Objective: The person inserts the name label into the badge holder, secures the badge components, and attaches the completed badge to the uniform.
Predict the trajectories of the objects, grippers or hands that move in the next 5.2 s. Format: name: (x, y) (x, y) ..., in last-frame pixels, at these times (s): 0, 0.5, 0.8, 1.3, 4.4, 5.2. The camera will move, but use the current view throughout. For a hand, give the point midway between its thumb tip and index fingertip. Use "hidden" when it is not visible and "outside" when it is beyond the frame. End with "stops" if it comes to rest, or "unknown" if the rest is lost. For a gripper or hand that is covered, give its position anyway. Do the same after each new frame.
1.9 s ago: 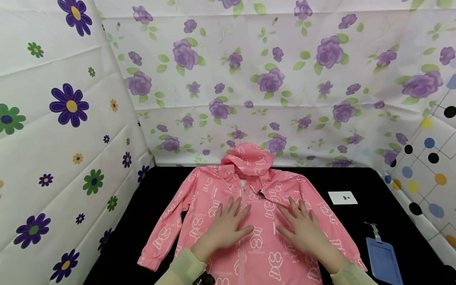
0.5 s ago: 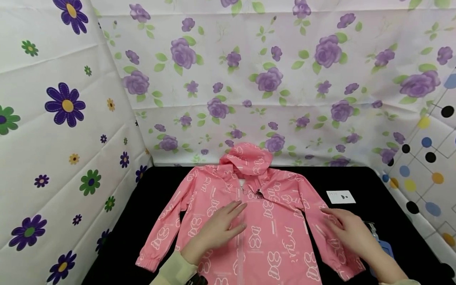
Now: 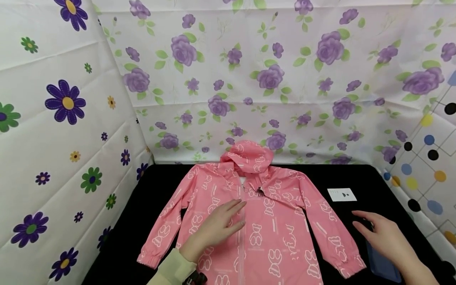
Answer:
blue badge holder: (383, 265) (383, 265) (381, 261) (380, 262) (371, 258) (335, 246)
metal badge clip with clear strap: (374, 227) (374, 227) (373, 226) (373, 227) (372, 219) (358, 221)
left hand: (242, 210) (242, 210) (239, 212) (238, 216) (244, 221) (253, 221)
right hand: (346, 215) (359, 223) (364, 230) (367, 235) (367, 225) (342, 222)

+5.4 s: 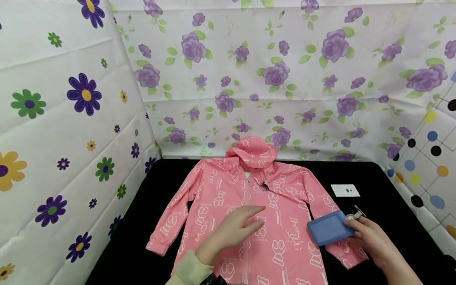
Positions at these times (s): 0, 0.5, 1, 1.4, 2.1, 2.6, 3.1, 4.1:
blue badge holder: (331, 228) (315, 226) (304, 225) (294, 219) (279, 217) (277, 215) (274, 215) (273, 215)
metal badge clip with clear strap: (356, 215) (343, 212) (329, 213) (320, 214) (296, 213) (289, 211) stops
left hand: (261, 212) (266, 210) (269, 209) (271, 209) (279, 209) stops
right hand: (339, 217) (325, 215) (315, 212) (307, 211) (291, 208) (287, 208) (285, 208) (284, 206)

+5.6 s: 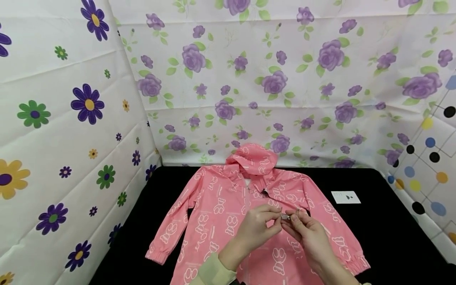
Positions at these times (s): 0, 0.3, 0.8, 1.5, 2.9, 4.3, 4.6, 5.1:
blue badge holder: (272, 222) (272, 222) (277, 223) (276, 218) (281, 218) (277, 215) stops
metal badge clip with clear strap: (285, 217) (284, 217) (284, 217) (286, 215) (293, 211) stops
left hand: (277, 214) (275, 216) (274, 215) (273, 210) (272, 216) (262, 213) stops
right hand: (284, 212) (283, 213) (283, 212) (286, 207) (292, 205) stops

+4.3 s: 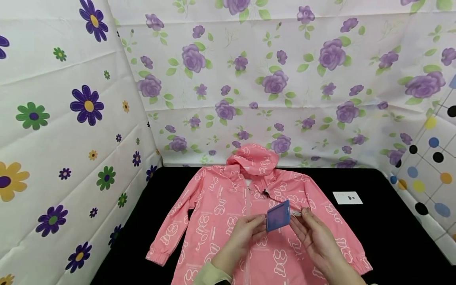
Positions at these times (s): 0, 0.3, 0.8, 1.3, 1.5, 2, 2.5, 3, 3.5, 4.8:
blue badge holder: (278, 216) (277, 217) (275, 218) (275, 218) (274, 218) (276, 220) (273, 221) (271, 220) (261, 218) (258, 217)
metal badge clip with clear strap: (296, 213) (296, 213) (297, 213) (298, 214) (298, 214) (298, 216) (297, 217) (298, 217) (303, 223) (292, 219)
left hand: (262, 214) (263, 215) (261, 215) (260, 214) (260, 214) (261, 215) (259, 215) (257, 215) (248, 214) (245, 213)

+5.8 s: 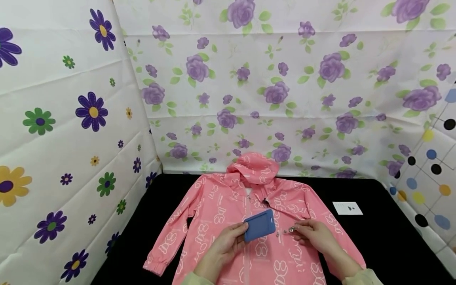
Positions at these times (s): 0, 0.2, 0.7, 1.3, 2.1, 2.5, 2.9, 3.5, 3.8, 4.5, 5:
blue badge holder: (259, 225) (260, 225) (259, 226) (261, 226) (262, 226) (262, 225) (264, 227) (267, 228) stops

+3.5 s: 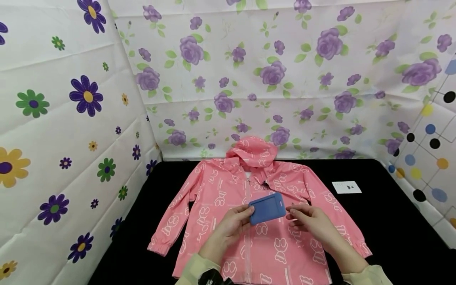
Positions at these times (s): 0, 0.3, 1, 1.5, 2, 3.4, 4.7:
right hand: (285, 206) (284, 207) (284, 206) (285, 204) (285, 206) (280, 210) (277, 214)

